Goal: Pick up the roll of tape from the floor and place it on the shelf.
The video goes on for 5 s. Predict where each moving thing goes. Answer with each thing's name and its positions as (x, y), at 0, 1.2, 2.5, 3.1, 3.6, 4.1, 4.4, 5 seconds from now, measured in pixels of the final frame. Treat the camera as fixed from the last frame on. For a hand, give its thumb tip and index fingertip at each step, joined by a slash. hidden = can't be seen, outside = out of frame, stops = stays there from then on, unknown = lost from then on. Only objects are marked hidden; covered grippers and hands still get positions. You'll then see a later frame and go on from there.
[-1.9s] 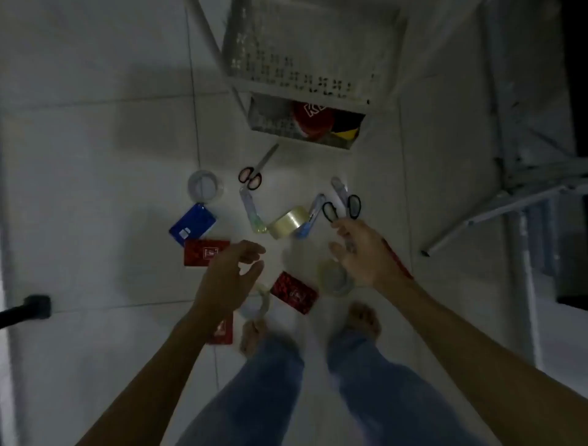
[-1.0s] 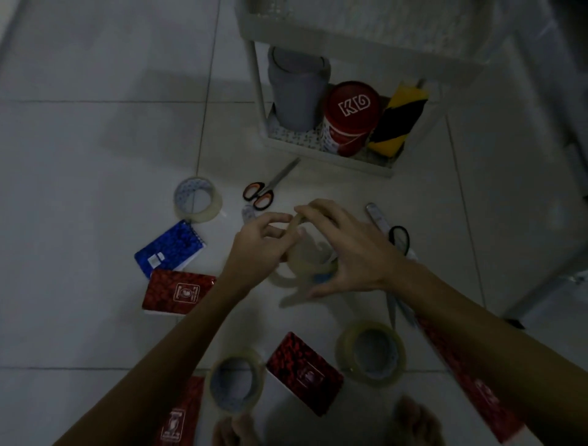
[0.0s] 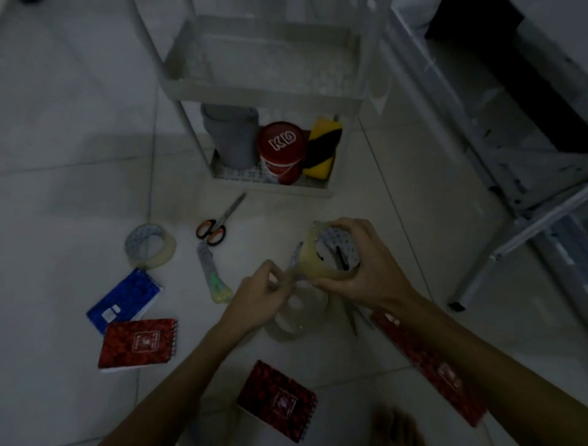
yellowish clear tape roll: (329, 252) (290, 55) (278, 50) stops
yellowish clear tape roll: (297, 311) (230, 32) (212, 44) stops
clear tape roll: (200, 418) (200, 418) (200, 418) (193, 431) (159, 361) (151, 299) (167, 271) (203, 226)
pale tape roll: (150, 246) (150, 246) (150, 246) (150, 246) (148, 246) (164, 240) (160, 236) (213, 192)
left hand: (291, 280)/(281, 285) (217, 25)/(196, 33) (219, 216)/(222, 210) (196, 411)/(206, 390) (151, 356)/(143, 350) (133, 294)/(128, 298) (142, 258)/(139, 256) (182, 215)/(183, 204)
right hand: (313, 280)/(330, 221) (270, 61)/(295, 47) (239, 193)/(240, 194) (183, 308)/(185, 308) (173, 264)/(150, 251) (180, 247)/(180, 247) (173, 263)/(175, 247) (207, 226)/(222, 203)

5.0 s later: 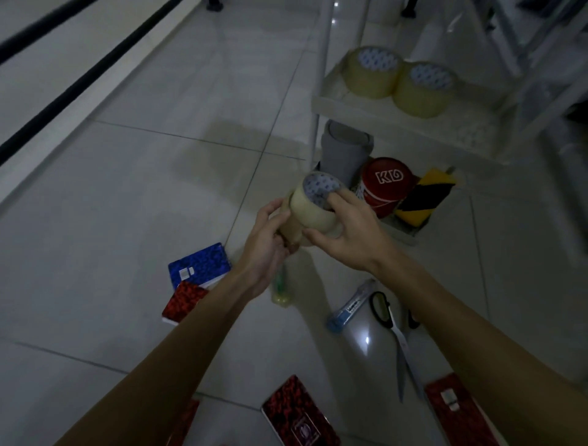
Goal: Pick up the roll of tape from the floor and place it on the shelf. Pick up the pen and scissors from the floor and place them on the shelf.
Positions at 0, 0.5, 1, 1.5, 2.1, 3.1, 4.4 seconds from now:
clear tape roll: (294, 227) (320, 213) (374, 117) (373, 51) (377, 49) stops
pale tape roll: (318, 200) (335, 175) (408, 75) (392, 12) (451, 32) (437, 65) (437, 65)
green utility knife: (280, 285) (280, 285) (280, 285) (280, 285) (280, 285) (280, 285) (324, 281)
blue utility knife: (351, 306) (351, 306) (351, 306) (351, 306) (351, 306) (351, 306) (339, 281)
left hand: (285, 212)/(286, 202) (302, 184)/(319, 184) (359, 84)/(356, 89) (351, 117)/(346, 111) (354, 131)/(348, 115) (302, 230)/(307, 226) (331, 275)/(337, 274)
right hand: (304, 230)/(322, 213) (323, 206)/(344, 173) (382, 109)/(418, 83) (361, 42)/outside (427, 37)/(459, 13) (329, 208)/(332, 210) (328, 285)/(335, 287)

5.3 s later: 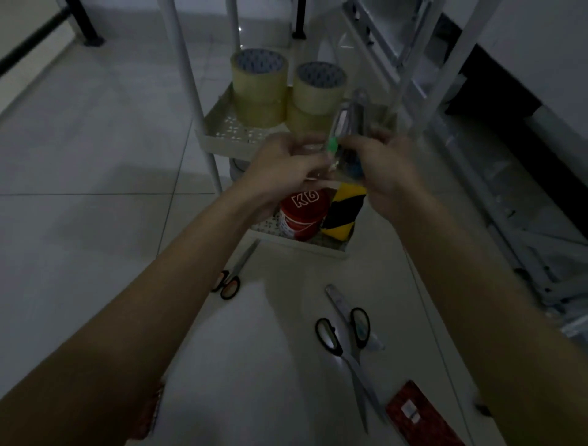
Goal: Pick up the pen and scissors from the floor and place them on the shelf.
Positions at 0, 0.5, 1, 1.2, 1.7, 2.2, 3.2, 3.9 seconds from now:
blue utility knife: (355, 135) (365, 126) (361, 129) (358, 130) (358, 144) stops
blue utility knife in clear wrapper: (348, 314) (348, 314) (348, 314) (348, 314) (348, 314) (339, 303) (345, 189) (381, 151)
left hand: (332, 155)/(330, 145) (341, 144)/(346, 142) (320, 147)/(313, 158) (325, 143)/(324, 145) (306, 207)/(310, 202) (300, 316)/(310, 315) (338, 197)/(351, 185) (383, 160)/(379, 147)
right hand: (340, 140)/(340, 138) (354, 134)/(353, 133) (339, 153)/(353, 139) (338, 151)/(349, 149) (341, 196)/(338, 195) (342, 315)/(348, 304) (401, 211)/(392, 219) (404, 204)/(398, 212)

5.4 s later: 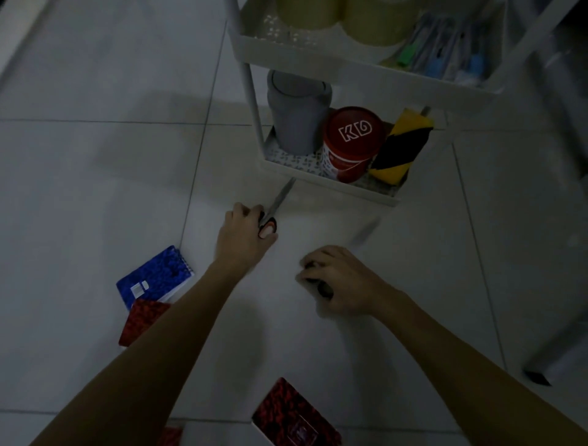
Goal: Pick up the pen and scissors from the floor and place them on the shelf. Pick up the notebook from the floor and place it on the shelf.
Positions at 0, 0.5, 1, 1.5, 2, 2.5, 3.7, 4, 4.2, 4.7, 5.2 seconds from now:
black-handled scissors: (340, 259) (329, 253) (338, 154) (332, 46) (327, 38) stops
orange-handled scissors: (269, 214) (283, 254) (267, 184) (253, 148) (284, 117) (325, 43) hidden hidden hidden hidden hidden
red spiral notepad: (143, 322) (143, 322) (143, 322) (143, 322) (143, 322) (143, 322) (103, 375) (101, 394) (97, 417) (63, 441) outside
red spiral notepad: (171, 436) (171, 436) (171, 436) (171, 436) (171, 436) (171, 436) (171, 436) (177, 443) (183, 430) (180, 396) (180, 370)
left hand: (276, 235)/(260, 211) (298, 266)/(287, 264) (283, 195)/(279, 196) (272, 156)/(264, 155) (287, 124)/(293, 136) (310, 68)/(319, 66) (135, 401)/(132, 389) outside/(139, 418) (183, 445)/(144, 406) outside/(130, 410) (148, 438)/(135, 373)
right hand: (320, 308)/(299, 274) (326, 268)/(342, 252) (346, 183)/(353, 153) (345, 44)/(357, 25) (328, 61)/(333, 68) (329, 40)/(342, 32) (170, 374)/(182, 316) (167, 392)/(182, 322) (170, 378)/(171, 341) (141, 333)/(156, 315) (155, 368)/(153, 353)

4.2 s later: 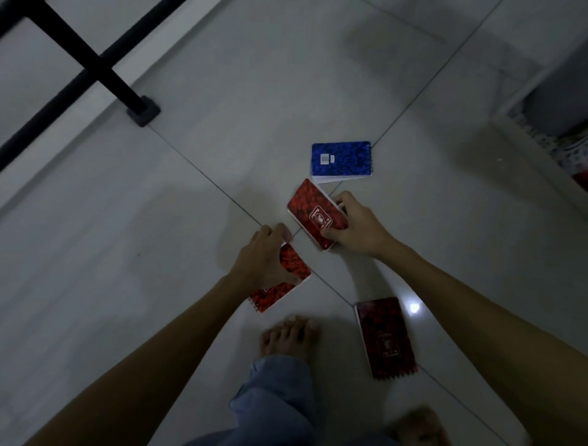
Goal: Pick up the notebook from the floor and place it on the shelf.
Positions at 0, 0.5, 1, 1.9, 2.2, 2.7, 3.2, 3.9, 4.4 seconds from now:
red spiral notepad: (318, 214) (336, 205) (342, 236) (403, 225) (422, 220) (434, 209) (452, 192) (521, 201) outside
red spiral notepad: (278, 278) (287, 257) (302, 240) hidden hidden hidden hidden hidden hidden
blue spiral notepad: (341, 159) (341, 159) (341, 159) (341, 159) (345, 156) (376, 167) (405, 189) hidden hidden
left hand: (302, 282)/(289, 239) (287, 290)/(277, 235) (288, 259)/(304, 213) (363, 193)/(368, 184) (355, 177)/(356, 154) (387, 172)/(385, 156) (411, 162)/(438, 176) (489, 146)/(516, 174) outside
right hand: (323, 234)/(334, 211) (342, 186)/(352, 182) (328, 218)/(332, 207) (393, 203)/(393, 204) (416, 201)/(416, 205) (431, 194)/(427, 195) (448, 177)/(438, 174) (514, 182)/(517, 160) outside

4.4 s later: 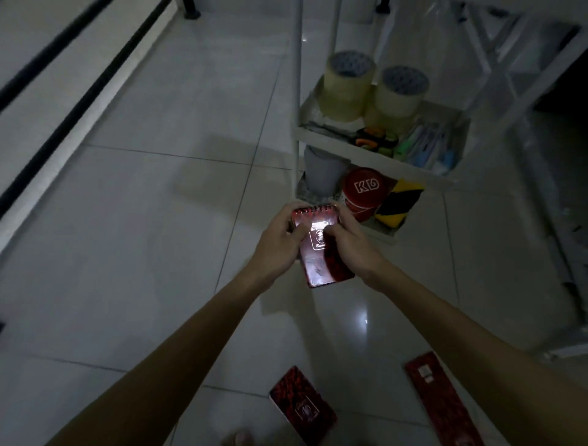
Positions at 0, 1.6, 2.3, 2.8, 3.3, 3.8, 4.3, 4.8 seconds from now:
red spiral notepad: (322, 246) outside outside stops
dark red spiral notepad: (302, 405) (302, 405) (302, 405) (302, 405) (305, 411) (306, 407) (348, 359) (444, 308)
red spiral notepad with barcode label: (444, 401) (444, 401) (444, 401) (444, 401) (445, 412) (397, 382) (433, 367) (532, 340)
left hand: (310, 215)/(313, 205) outside (331, 87)/(353, 90) (361, 403)/(374, 406) (313, 413)/(327, 406) (300, 434)/(327, 398) (362, 404)/(374, 334) (533, 344)/(521, 290)
right hand: (328, 226)/(317, 211) outside (473, 140)/(446, 135) outside (422, 424)/(449, 404) (387, 414)/(415, 407) (432, 426)/(469, 404) (561, 360)/(575, 284)

